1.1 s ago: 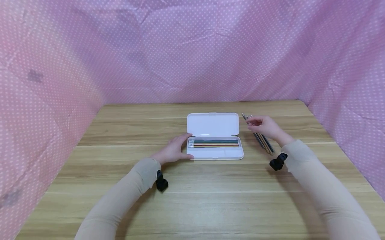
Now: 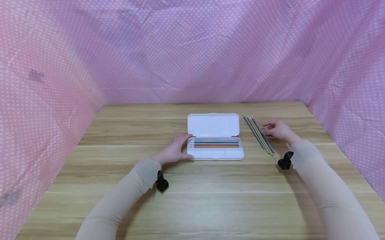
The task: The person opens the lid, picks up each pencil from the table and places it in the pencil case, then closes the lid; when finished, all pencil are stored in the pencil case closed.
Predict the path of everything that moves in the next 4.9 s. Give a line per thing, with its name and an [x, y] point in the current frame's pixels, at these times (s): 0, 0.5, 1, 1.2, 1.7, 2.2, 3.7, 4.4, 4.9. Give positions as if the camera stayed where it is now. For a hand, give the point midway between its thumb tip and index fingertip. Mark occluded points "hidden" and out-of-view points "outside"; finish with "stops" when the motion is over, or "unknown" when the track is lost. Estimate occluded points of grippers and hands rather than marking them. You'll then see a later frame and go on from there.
blue-green pencil: [263, 135] [263, 135] [267, 136] [267, 137] [268, 138] [263, 135] [223, 138] [216, 142] [214, 145]
right hand: [262, 129] [262, 130] [264, 134] [265, 134] [265, 134] [261, 131] [223, 138] [214, 143] [212, 146]

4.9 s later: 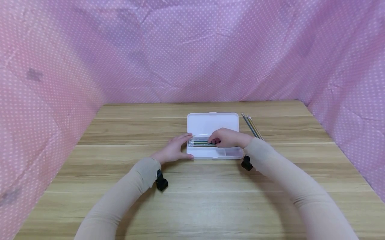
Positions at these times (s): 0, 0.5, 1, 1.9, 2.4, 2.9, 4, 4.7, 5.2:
right hand: [211, 146] [210, 146] [210, 144] [227, 137] [240, 136] [255, 132] [263, 128] [258, 129] [257, 129]

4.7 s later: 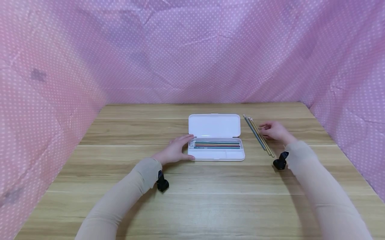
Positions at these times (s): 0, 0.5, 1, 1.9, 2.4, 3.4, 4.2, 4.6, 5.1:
yellow pencil: [262, 137] [262, 136] [263, 137] [269, 139] [272, 141] [263, 136] [237, 137] [227, 138] [220, 141]
right hand: [259, 131] [259, 131] [260, 131] [266, 135] [268, 134] [258, 129] [231, 133] [219, 135] [213, 141]

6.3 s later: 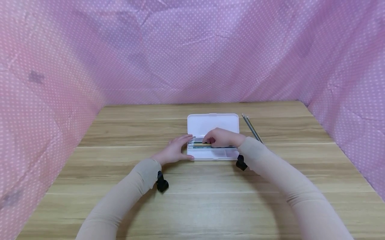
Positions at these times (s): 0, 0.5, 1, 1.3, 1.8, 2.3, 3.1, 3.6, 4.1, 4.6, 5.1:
right hand: [205, 145] [205, 145] [207, 139] [212, 138] [230, 135] [246, 135] [263, 131] [264, 131] [263, 131] [260, 130] [257, 130]

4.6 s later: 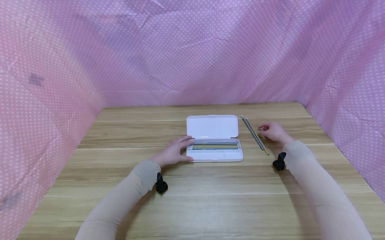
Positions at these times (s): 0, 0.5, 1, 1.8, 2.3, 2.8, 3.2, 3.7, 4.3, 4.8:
yellow pencil: [257, 136] [257, 136] [261, 137] [263, 137] [262, 133] [246, 134] [236, 137] [229, 138] [227, 141] [219, 143]
right hand: [259, 131] [256, 132] [257, 134] [261, 133] [259, 128] [242, 131] [231, 135] [224, 136] [222, 140] [216, 143]

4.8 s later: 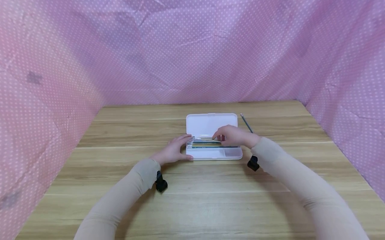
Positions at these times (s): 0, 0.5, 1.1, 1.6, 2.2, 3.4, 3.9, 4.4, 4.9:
right hand: [216, 142] [208, 144] [208, 144] [206, 143] [208, 142] [228, 139] [237, 139] [245, 134] [252, 128]

